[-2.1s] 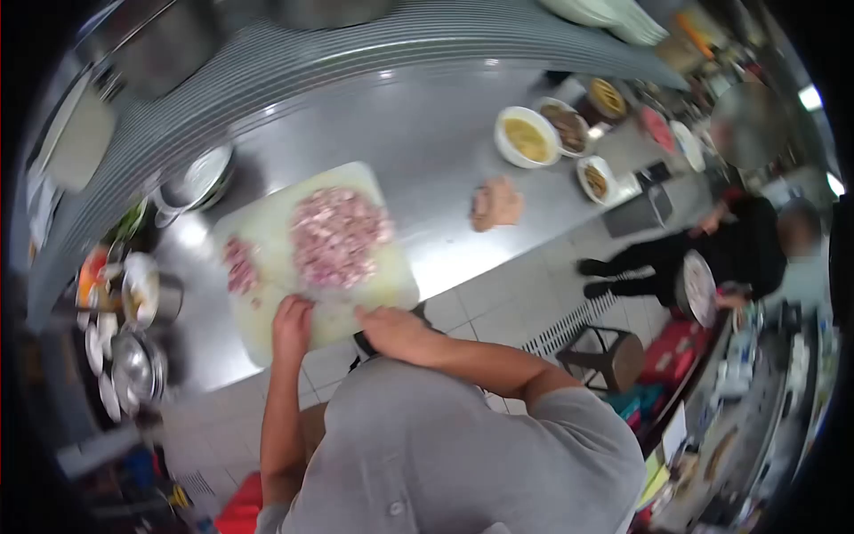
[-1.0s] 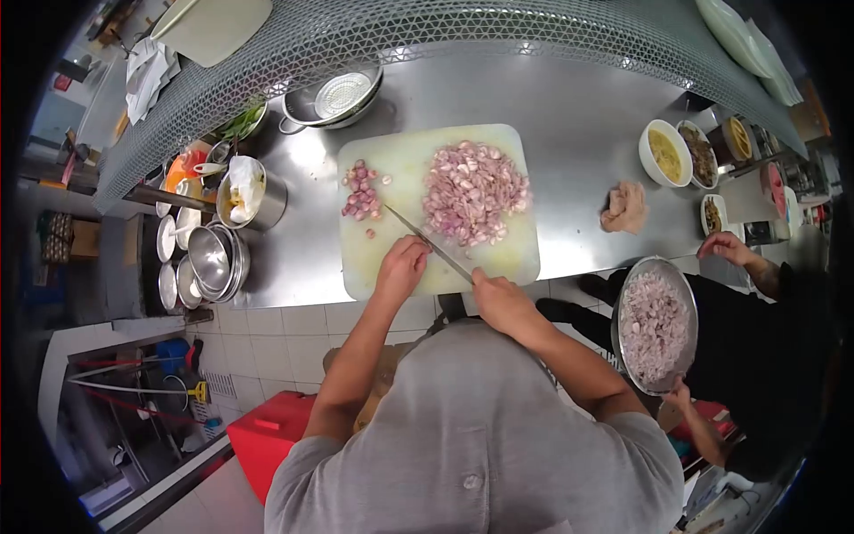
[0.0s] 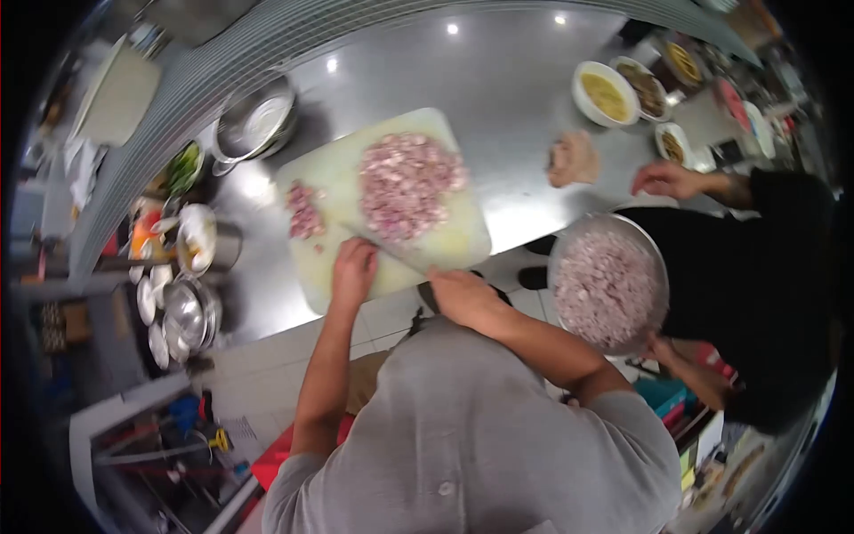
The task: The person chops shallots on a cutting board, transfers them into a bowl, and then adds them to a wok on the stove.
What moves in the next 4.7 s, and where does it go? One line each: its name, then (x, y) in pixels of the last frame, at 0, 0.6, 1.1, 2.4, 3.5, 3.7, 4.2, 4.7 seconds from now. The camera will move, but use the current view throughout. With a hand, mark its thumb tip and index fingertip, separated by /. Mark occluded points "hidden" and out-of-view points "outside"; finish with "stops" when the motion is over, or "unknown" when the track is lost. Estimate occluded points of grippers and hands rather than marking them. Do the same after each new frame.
kitchen knife: (392, 252) (401, 255) (401, 239) (357, 283) (343, 266) stops
left hand: (372, 255)/(373, 251) (336, 257)/(333, 251) (315, 203)/(318, 194) (330, 276)/(331, 271) (330, 265)/(336, 263) (330, 265)/(334, 263) stops
right hand: (444, 289)/(441, 282) (447, 288)/(449, 279) (436, 275)/(436, 269) (376, 333)/(385, 325) (355, 327)/(360, 319) (353, 323)/(358, 316) (352, 326)/(357, 319) (348, 327)/(352, 320)

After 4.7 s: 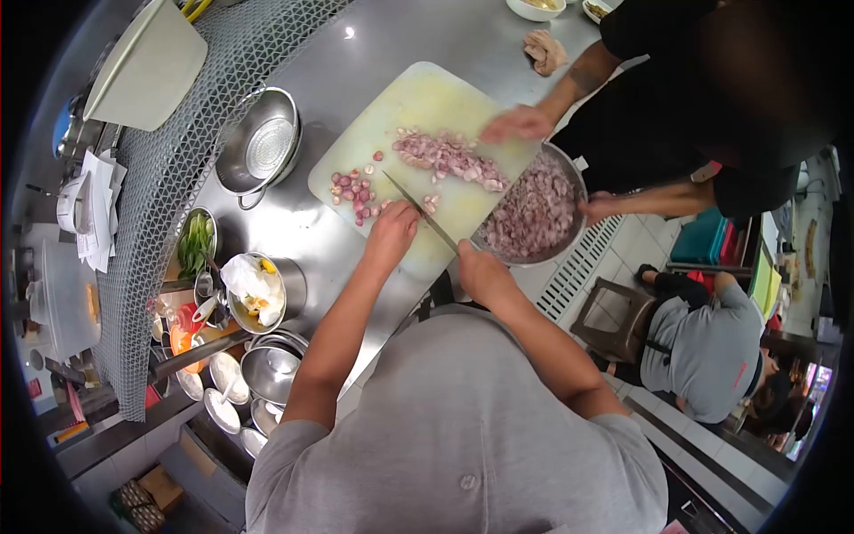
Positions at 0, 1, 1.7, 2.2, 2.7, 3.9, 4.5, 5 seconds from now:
kitchen knife: (427, 218) (430, 226) (432, 226) (453, 223) (435, 220) (422, 209) (459, 172) (451, 181)
left hand: (415, 223)/(416, 219) (411, 223)/(412, 219) (400, 225)/(402, 219) (393, 203)/(396, 194) (414, 211)/(415, 207) (411, 206)/(411, 204) (434, 194)/(438, 192) (440, 186)/(441, 183)
right hand: (471, 265)/(469, 258) (474, 272)/(474, 267) (470, 275)/(473, 269) (483, 267)/(489, 263) (469, 265)/(477, 262) (464, 252)/(466, 249) (491, 212)/(497, 210) (505, 211)/(499, 204)

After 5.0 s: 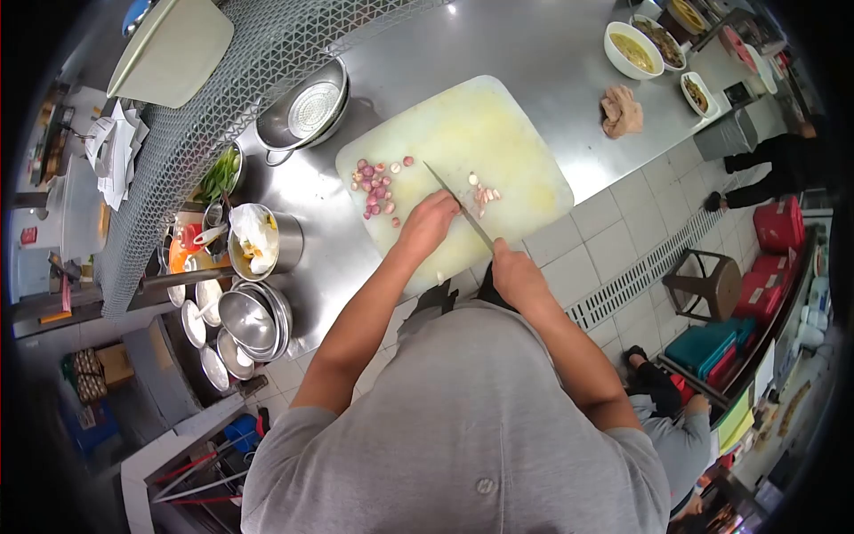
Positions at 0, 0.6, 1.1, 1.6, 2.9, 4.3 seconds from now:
kitchen knife: (466, 212) (465, 211) (474, 207) (465, 213) (489, 193) (465, 207)
left hand: (454, 213)/(456, 210) (451, 213)/(453, 209) (452, 213)/(456, 209) (451, 212)/(452, 209) (441, 195)/(447, 189) (460, 216)/(463, 213)
right hand: (504, 262)/(503, 253) (502, 261)/(505, 255) (504, 251)/(510, 249) (505, 266)/(506, 259) (514, 241)/(522, 238) (506, 256)/(507, 248)

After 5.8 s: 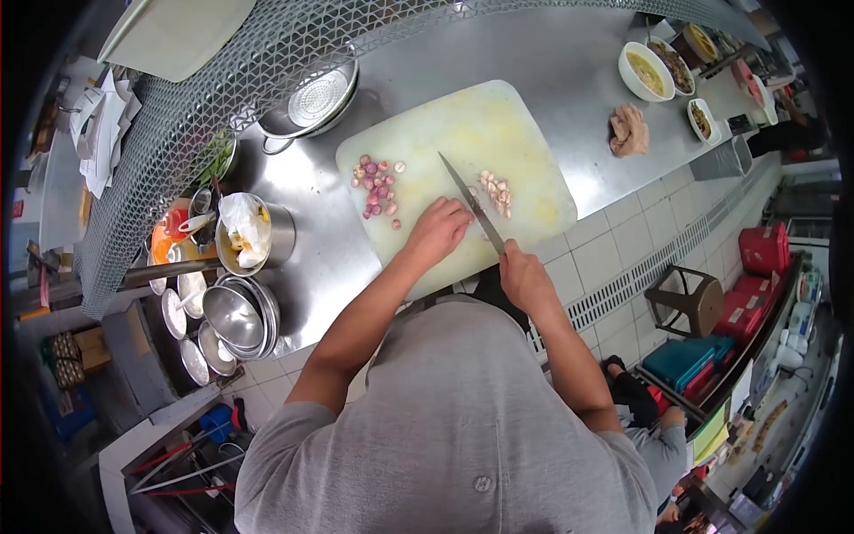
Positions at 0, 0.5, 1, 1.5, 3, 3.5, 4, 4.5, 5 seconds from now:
kitchen knife: (478, 211) (471, 215) (475, 205) (500, 189) (458, 196) (460, 195) (468, 197) (462, 194) (463, 190)
left hand: (464, 225)/(468, 222) (460, 224)/(463, 223) (425, 212)/(428, 206) (465, 210)/(464, 207) (454, 210)/(455, 206) (455, 212)/(458, 208) (457, 207)/(460, 204) (458, 207)/(458, 204) (380, 163)/(375, 153)
right hand: (505, 257)/(511, 257) (497, 264)/(505, 260) (503, 253)/(509, 249) (519, 238)/(526, 235) (484, 246)/(489, 246) (486, 246)/(490, 243) (496, 251)/(500, 247) (488, 248)/(494, 246) (491, 246)/(496, 244)

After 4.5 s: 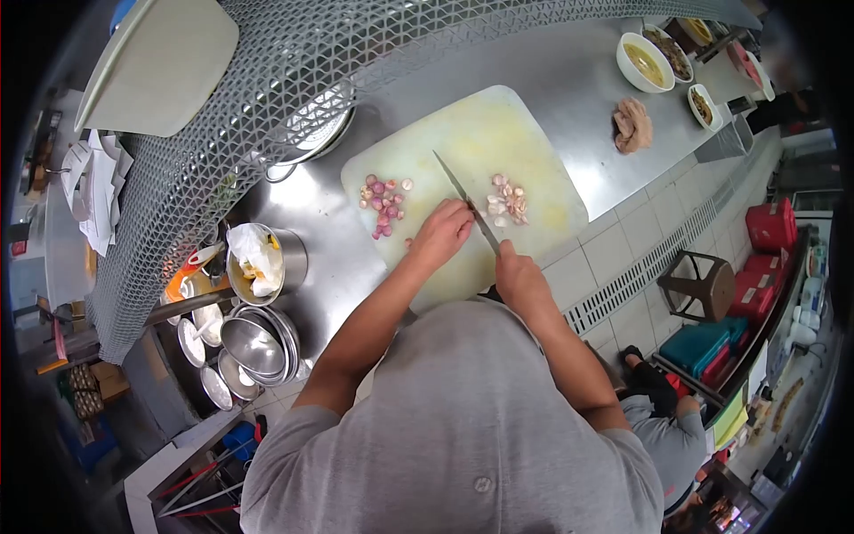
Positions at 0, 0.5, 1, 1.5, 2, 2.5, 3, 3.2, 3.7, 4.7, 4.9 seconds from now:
kitchen knife: (472, 208) (473, 205) (470, 208) (474, 211) (475, 215) (469, 217) (468, 219) (473, 220) (467, 220) stops
left hand: (469, 222)/(470, 219) (387, 184)/(381, 173) (393, 180)/(392, 167) (444, 219)/(452, 210) (457, 220)/(458, 214) (459, 223)/(460, 220) (455, 222)/(457, 218) (460, 225)/(462, 221) (456, 226)/(459, 222) (439, 237)/(443, 232) (458, 229)/(460, 225)

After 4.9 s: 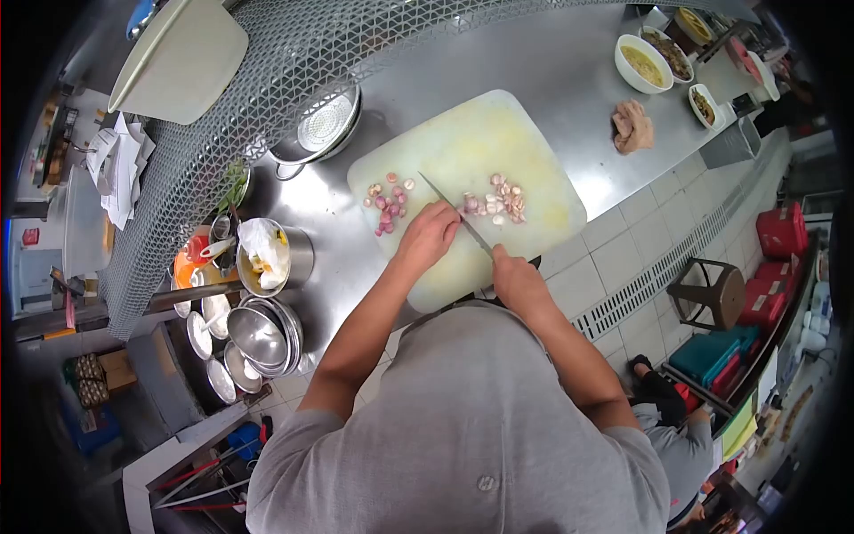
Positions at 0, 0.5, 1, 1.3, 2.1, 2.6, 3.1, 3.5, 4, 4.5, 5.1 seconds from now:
kitchen knife: (462, 220) (460, 222) (457, 223) (457, 229) (461, 225) (460, 228) (504, 199) (481, 209) (465, 223) (465, 226) (474, 221)
left hand: (455, 225)/(456, 221) (452, 228)/(452, 224) (450, 230)/(451, 228) (448, 231)/(451, 227) (448, 229)/(452, 226) (443, 230)/(446, 226) (373, 181)/(369, 167) (455, 231)/(462, 224) stops
right hand: (502, 266)/(502, 261) (503, 272)/(503, 266) (500, 275)/(500, 269) (497, 272)/(498, 267) (504, 277)/(504, 269) (497, 273)/(502, 270) (527, 244)/(532, 241) (514, 263)/(520, 257) (507, 275)/(506, 267) (507, 279)/(506, 270) (506, 270)/(507, 262)

